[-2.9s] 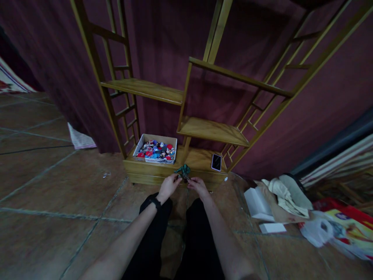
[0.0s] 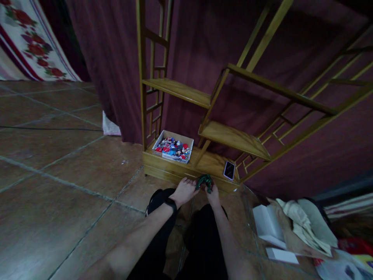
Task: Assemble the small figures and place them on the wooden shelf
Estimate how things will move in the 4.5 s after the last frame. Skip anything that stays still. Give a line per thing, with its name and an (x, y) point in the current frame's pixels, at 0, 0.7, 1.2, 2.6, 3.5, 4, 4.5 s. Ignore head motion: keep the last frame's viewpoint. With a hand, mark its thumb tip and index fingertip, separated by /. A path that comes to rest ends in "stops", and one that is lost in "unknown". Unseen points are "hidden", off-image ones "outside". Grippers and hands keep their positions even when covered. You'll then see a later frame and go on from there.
small green figure: (205, 182) (199, 172) (199, 172) stops
left hand: (199, 189)/(195, 186) (199, 179)/(197, 184) (199, 180)/(196, 185) (199, 183)/(194, 183) stops

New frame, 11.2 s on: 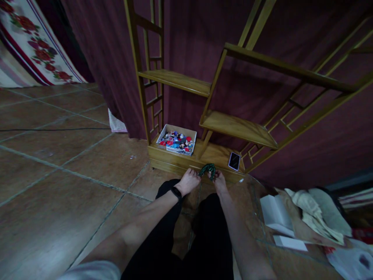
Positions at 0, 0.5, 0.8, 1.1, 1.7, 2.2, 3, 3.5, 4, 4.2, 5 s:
small green figure: (209, 170) (208, 170) (205, 166) (205, 163) (203, 162) (205, 163) (207, 165) (207, 164) (206, 162) (203, 163) (201, 164)
left hand: (199, 179)/(198, 179) (199, 178)/(199, 173) (201, 176)/(198, 174) (200, 172)/(200, 169) (202, 170)/(199, 170) (203, 172)/(198, 168) (205, 172)/(202, 174) (206, 174)/(206, 176) (201, 167)/(199, 165) (199, 166)/(199, 166) (198, 165)/(198, 167)

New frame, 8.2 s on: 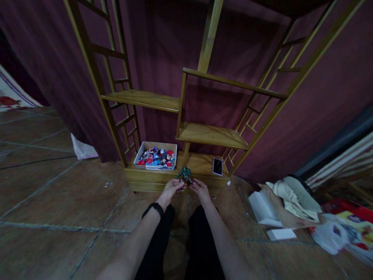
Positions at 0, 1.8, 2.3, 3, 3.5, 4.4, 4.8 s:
small green figure: (185, 175) (192, 183) (194, 185) (196, 187) (196, 187) (186, 177) (187, 177)
left hand: (184, 183)/(182, 183) (187, 190)/(186, 186) (183, 193)/(188, 188) (184, 194)/(189, 188) (185, 194)/(190, 189) (186, 185)/(183, 183) (187, 186)/(183, 182)

